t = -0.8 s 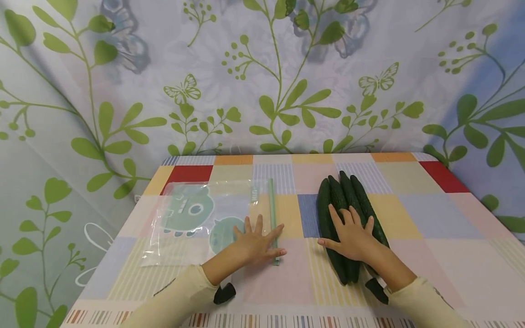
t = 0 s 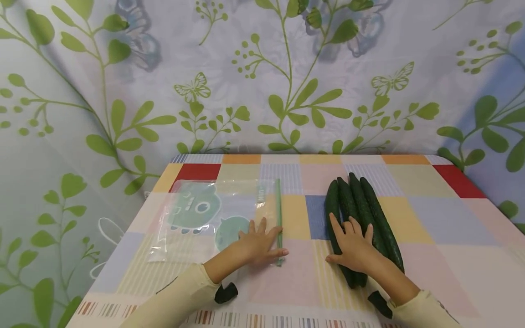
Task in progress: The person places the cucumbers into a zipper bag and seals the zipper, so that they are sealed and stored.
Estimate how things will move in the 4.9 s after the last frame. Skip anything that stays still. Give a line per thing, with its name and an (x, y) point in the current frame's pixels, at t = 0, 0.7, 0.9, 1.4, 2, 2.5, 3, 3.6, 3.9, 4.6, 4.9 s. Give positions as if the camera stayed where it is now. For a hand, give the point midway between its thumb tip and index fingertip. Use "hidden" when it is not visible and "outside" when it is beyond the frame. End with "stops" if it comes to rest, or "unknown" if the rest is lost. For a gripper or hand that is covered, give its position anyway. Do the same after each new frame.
clear zipper bag with green cartoon print: (218, 220) (214, 219) (214, 215) (214, 214) (204, 218) (208, 212) (209, 207) (209, 209) (206, 209) (194, 215) (202, 205)
long dark green cucumber: (335, 233) (318, 219) (318, 219) (324, 215) (301, 238) (302, 237) (302, 237) (303, 231) (301, 230) (275, 228) (288, 223)
left hand: (288, 240) (275, 233) (273, 232) (275, 232) (266, 240) (262, 231) (259, 227) (261, 228) (263, 231) (256, 224) (256, 225)
right hand: (333, 237) (328, 229) (331, 227) (340, 230) (326, 254) (327, 255) (329, 254) (333, 246) (330, 243) (305, 236) (316, 234)

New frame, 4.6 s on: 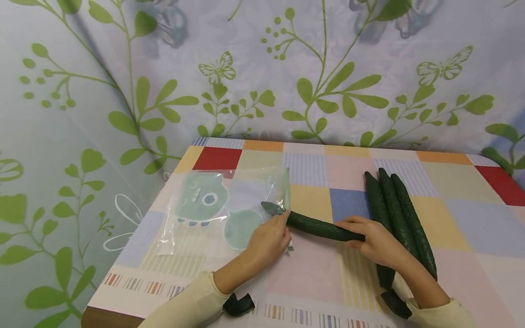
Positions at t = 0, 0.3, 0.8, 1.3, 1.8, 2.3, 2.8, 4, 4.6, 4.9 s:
clear zipper bag with green cartoon print: (227, 210) (235, 201) (241, 195) (240, 196) (239, 196) (238, 198) (235, 199) (230, 199) (237, 199) (236, 200)
long dark green cucumber: (313, 226) (327, 221) (332, 231) (315, 228) (286, 217) (267, 213) (264, 215) (263, 212) (259, 206) (256, 207)
right hand: (345, 236) (358, 235) (365, 239) (346, 235) (317, 225) (296, 221) (297, 222) (304, 217) (300, 215) (297, 216)

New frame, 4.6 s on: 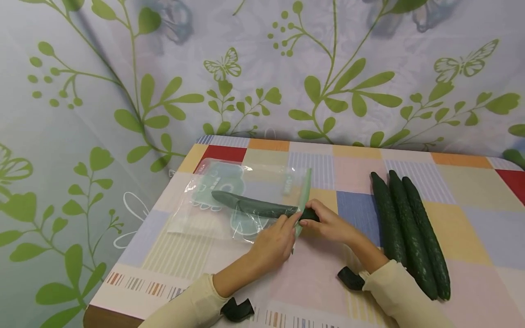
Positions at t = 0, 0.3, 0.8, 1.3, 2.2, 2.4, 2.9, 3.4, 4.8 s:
long dark green cucumber: (262, 209) (259, 209) (257, 211) (253, 222) (245, 216) (241, 218) (240, 220) (238, 220) (233, 219)
left hand: (301, 223) (302, 223) (301, 222) (301, 227) (300, 228) (300, 228) (298, 230) (298, 232) (301, 234)
right hand: (305, 218) (302, 220) (301, 221) (300, 225) (300, 221) (298, 226) (298, 226) (297, 227) (311, 234)

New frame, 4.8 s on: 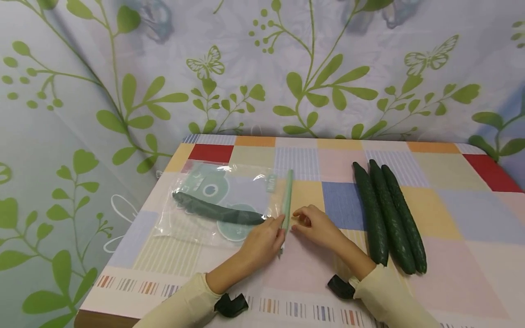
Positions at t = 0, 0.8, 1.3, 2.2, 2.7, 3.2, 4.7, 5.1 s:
long dark green cucumber: (373, 213) (373, 213) (364, 215) (363, 195) (339, 211) (293, 204) (238, 200) (237, 200)
right hand: (297, 223) (381, 233) (372, 232) (397, 209) (377, 218) (324, 207) (272, 201) (273, 205)

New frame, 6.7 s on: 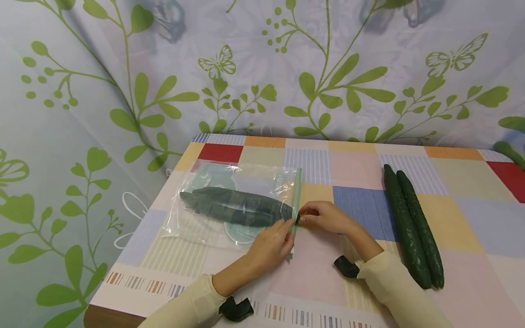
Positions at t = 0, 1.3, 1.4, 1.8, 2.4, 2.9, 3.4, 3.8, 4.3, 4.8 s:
long dark green cucumber: (405, 224) (405, 224) (405, 224) (405, 224) (405, 224) (406, 222) (407, 221) (411, 207) (396, 206) (366, 214)
right hand: (304, 218) (321, 232) (328, 235) (352, 242) (402, 232) (416, 246) (424, 252) (435, 238) (429, 231) (408, 232)

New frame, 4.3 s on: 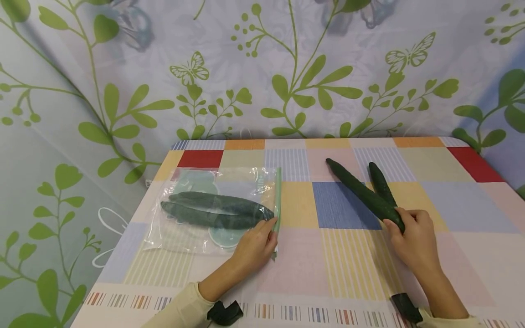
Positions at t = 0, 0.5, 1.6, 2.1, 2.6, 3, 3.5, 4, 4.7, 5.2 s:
long dark green cucumber: (367, 196) (341, 206) (305, 211) (270, 196) (253, 194) (253, 194) (251, 194) (251, 195) (245, 193) (236, 191)
right hand: (397, 216) (378, 220) (344, 217) (304, 199) (285, 195) (283, 196) (282, 200) (296, 206) (297, 203) (286, 199)

